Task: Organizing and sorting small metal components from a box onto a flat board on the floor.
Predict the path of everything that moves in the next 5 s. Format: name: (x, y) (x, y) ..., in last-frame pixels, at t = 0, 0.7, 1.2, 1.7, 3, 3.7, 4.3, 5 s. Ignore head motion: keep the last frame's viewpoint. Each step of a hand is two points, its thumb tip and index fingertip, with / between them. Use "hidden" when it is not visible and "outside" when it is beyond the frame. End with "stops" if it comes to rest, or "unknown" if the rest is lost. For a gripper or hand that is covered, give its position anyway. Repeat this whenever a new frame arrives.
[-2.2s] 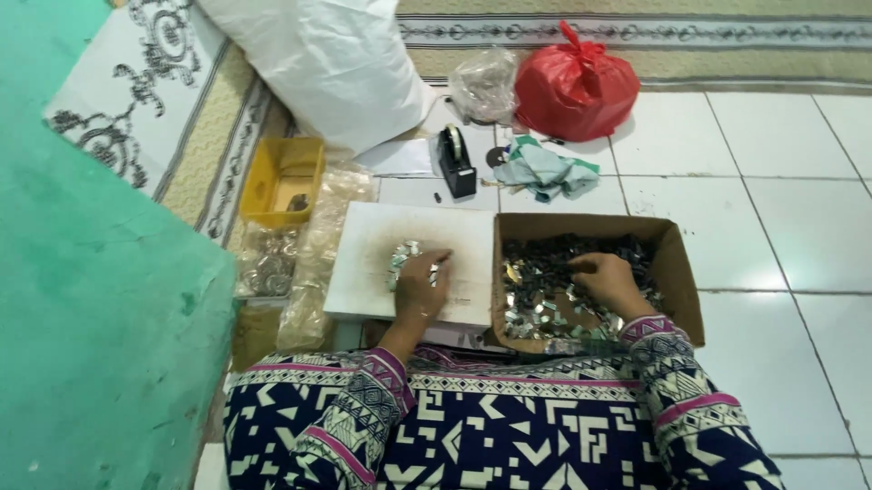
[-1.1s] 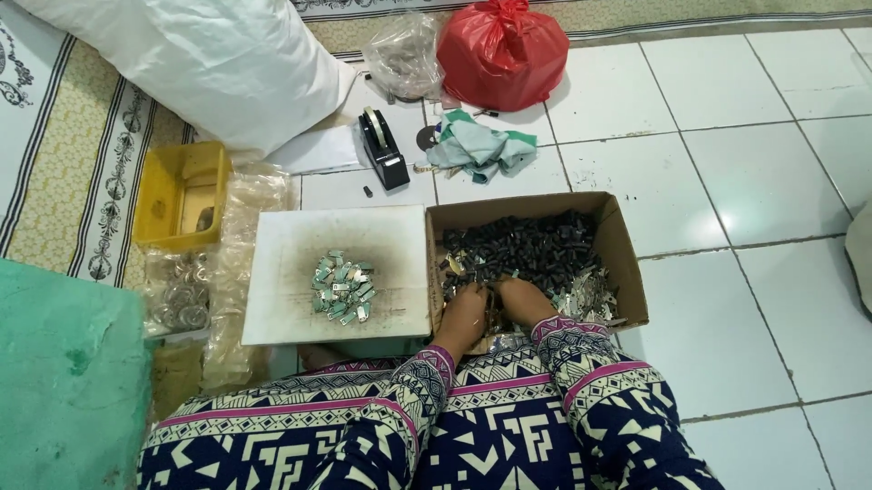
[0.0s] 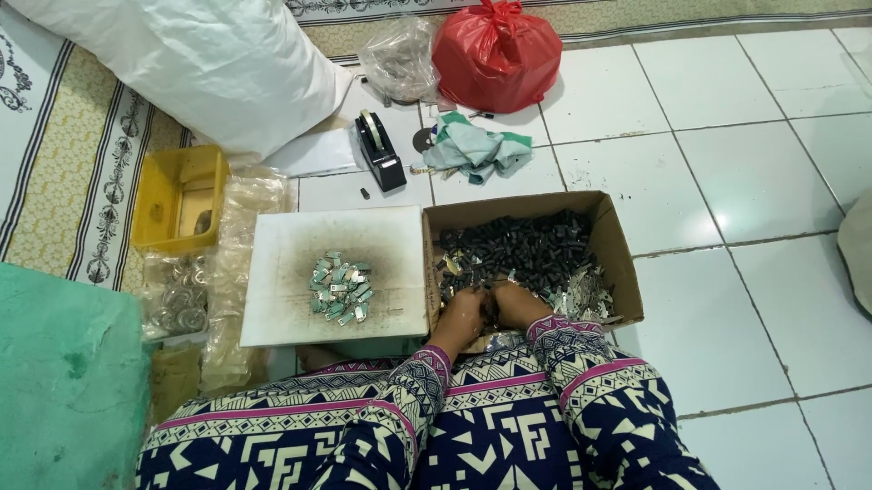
handful of small shiny metal pieces: (488, 302) (498, 296) (496, 285) (480, 279) (356, 282) hidden hidden hidden
left hand: (476, 308)/(485, 304) (493, 297)/(489, 290) (491, 283)/(486, 279) (468, 271)/(471, 275) (341, 238)/(338, 228) (494, 289)/(499, 277) (485, 324)/(484, 316) (486, 324)/(489, 318)
right hand: (499, 314)/(498, 307) (504, 293)/(504, 283) (502, 280)/(501, 275) (486, 276)/(489, 269) (334, 319)/(347, 290) (499, 298)/(504, 293) (503, 325)/(508, 322) (498, 324)/(505, 324)

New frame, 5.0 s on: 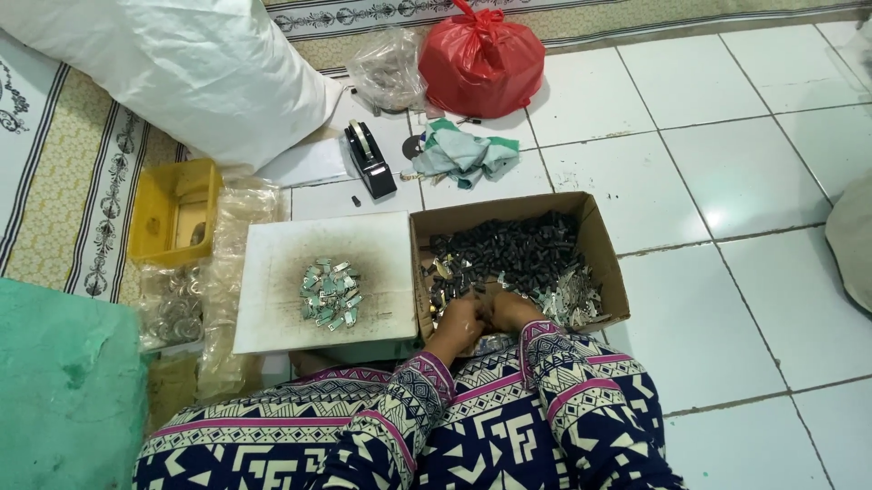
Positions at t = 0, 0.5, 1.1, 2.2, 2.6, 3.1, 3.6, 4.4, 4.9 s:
handful of small shiny metal pieces: (485, 306) (491, 307) (489, 304) (476, 280) (476, 280) (413, 281) (336, 278) (335, 287) hidden
left hand: (480, 323)/(483, 317) (477, 299)/(480, 293) (473, 295)/(474, 289) (477, 283)/(463, 270) (473, 278)/(462, 269) (405, 278)/(400, 274) (317, 278)/(322, 266) (316, 283)/(317, 266) (444, 300)/(449, 287)
right hand: (492, 322)/(500, 323) (489, 305)/(487, 290) (489, 297)/(489, 274) (481, 273)/(486, 252) (474, 281)/(484, 253) (412, 280)/(425, 248) (338, 273)/(336, 247) (357, 283)/(333, 263) (518, 295)/(511, 283)

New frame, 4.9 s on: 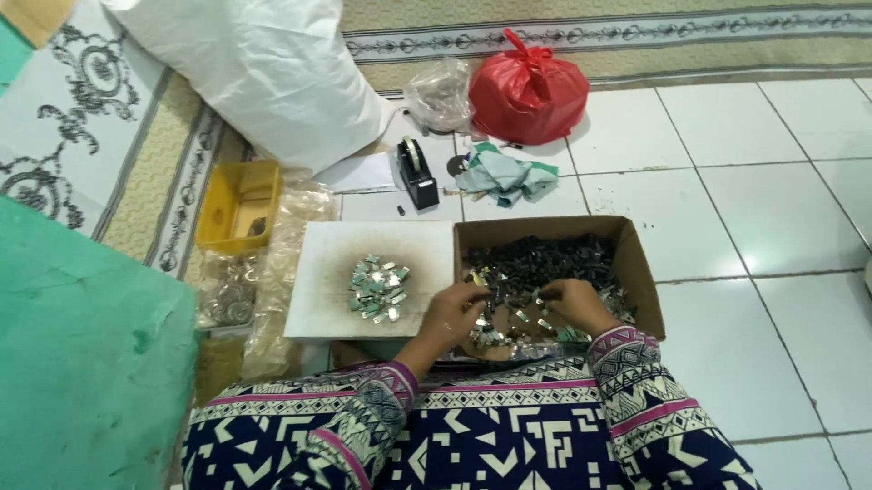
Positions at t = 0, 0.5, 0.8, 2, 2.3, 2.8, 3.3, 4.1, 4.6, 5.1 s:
handful of small shiny metal pieces: hidden hidden hidden hidden (501, 310) (505, 299) stops
left hand: (481, 303)/(487, 291) (487, 335)/(486, 335) (485, 332)/(484, 333) (493, 333)/(491, 330) (491, 309)/(492, 299) (492, 295)/(492, 294) (493, 296)/(489, 278) (497, 294)/(495, 292) (496, 300)/(494, 279) (494, 292)/(489, 275)
right hand: (549, 306)/(543, 295) (502, 328)/(500, 325) (504, 320)/(506, 326) (506, 328)/(509, 324) (502, 318)/(505, 299) (515, 304)/(513, 286) (512, 302)/(513, 277) (517, 288)/(512, 282) (523, 280)/(517, 281) (520, 281)/(514, 281)

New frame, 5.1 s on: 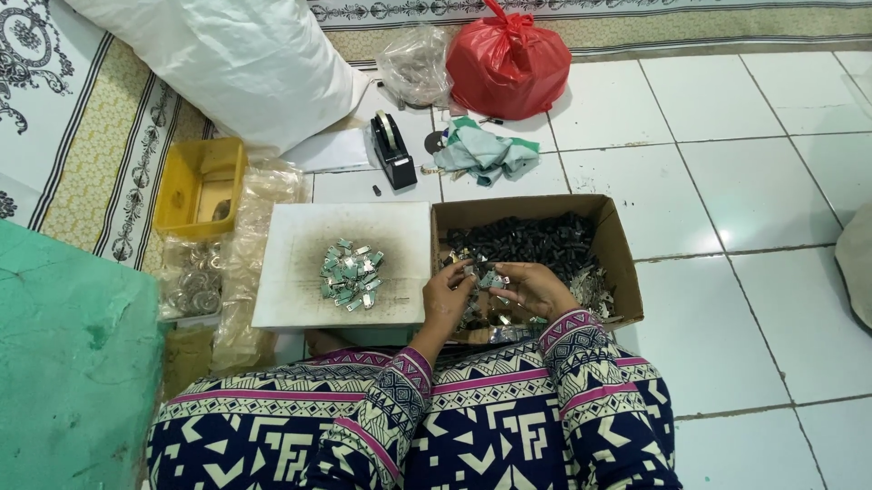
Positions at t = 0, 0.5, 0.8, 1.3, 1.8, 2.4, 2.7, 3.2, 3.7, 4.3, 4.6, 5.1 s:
handful of small shiny metal pieces: (486, 279) (481, 279) (481, 277) (480, 280) (443, 273) (362, 255) (350, 247) (346, 247) (350, 250) hidden hidden hidden
left hand: (472, 279)/(468, 260) (477, 281)/(463, 260) (466, 272)/(463, 259) (467, 272)/(467, 265) (436, 278)/(426, 260) (347, 263)/(341, 245) (344, 261)/(331, 236) (338, 253)/(330, 231) (332, 250)/(334, 223) (446, 297)/(454, 287) (449, 311)/(452, 311) (455, 300)/(452, 297)
right hand: (499, 266)/(494, 267) (486, 282)/(486, 273) (490, 275)/(492, 266) (490, 271)/(483, 266) (452, 274)/(449, 260) (372, 254)/(371, 237) (362, 246)/(363, 225) (356, 238)/(346, 219) (365, 239)/(352, 223) (498, 306)/(495, 295) (486, 305)/(482, 300) (473, 304)/(476, 297)

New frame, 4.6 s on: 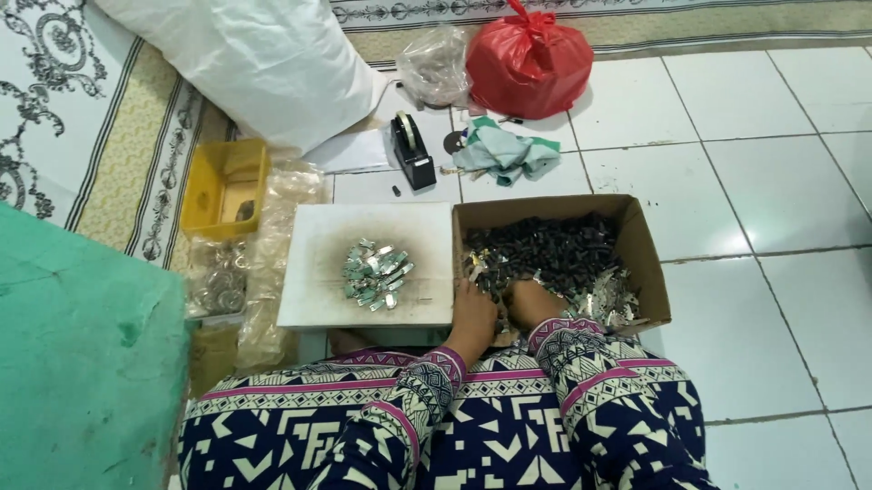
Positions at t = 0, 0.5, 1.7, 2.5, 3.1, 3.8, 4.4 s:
handful of small shiny metal pieces: hidden hidden hidden hidden (504, 275) (496, 277) (389, 256)
left hand: (476, 317)/(479, 317) (481, 306)/(478, 303) (483, 309)/(482, 311) (487, 314)/(486, 314) (502, 280)/(499, 268) (489, 270)/(487, 265) (381, 260)/(378, 250)
right hand: (513, 311)/(508, 306) (500, 310)/(501, 303) (490, 317)/(496, 316) (499, 324)/(500, 313) (506, 289)/(504, 273) (506, 278)/(503, 266) (401, 267)/(401, 253)

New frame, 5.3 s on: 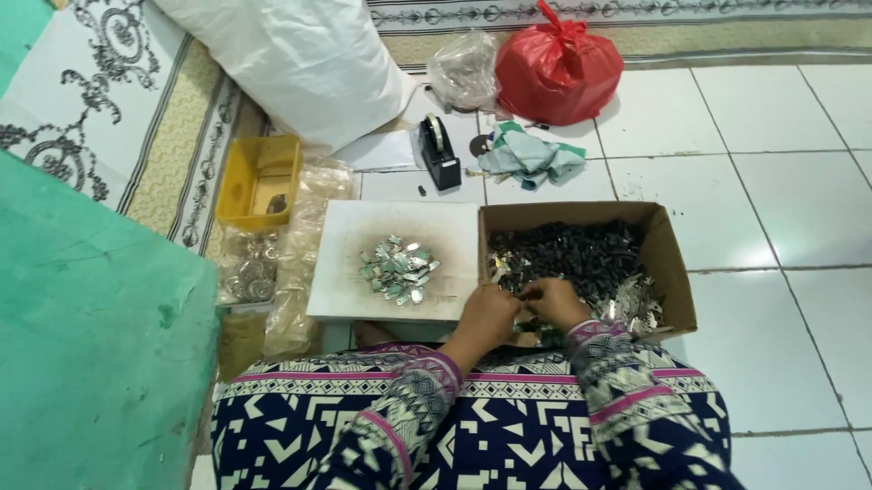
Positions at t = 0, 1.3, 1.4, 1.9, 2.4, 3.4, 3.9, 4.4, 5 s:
handful of small shiny metal pieces: hidden hidden hidden hidden (518, 297) (524, 293) (518, 281) (484, 284) (400, 253)
left hand: (511, 314)/(514, 313) (500, 322)/(496, 322) (498, 320)/(496, 320) (497, 316)/(495, 321) (501, 316)/(495, 325) (506, 319)/(502, 321) (509, 285)/(509, 279) (476, 291)/(474, 281) (396, 265)/(391, 252)
right hand: (529, 306)/(525, 298) (508, 316)/(512, 322) (509, 317)/(514, 322) (523, 315)/(522, 313) (527, 300)/(524, 287) (534, 292)/(534, 279) (524, 285)/(523, 277) (482, 288)/(486, 279) (407, 257)/(407, 251)

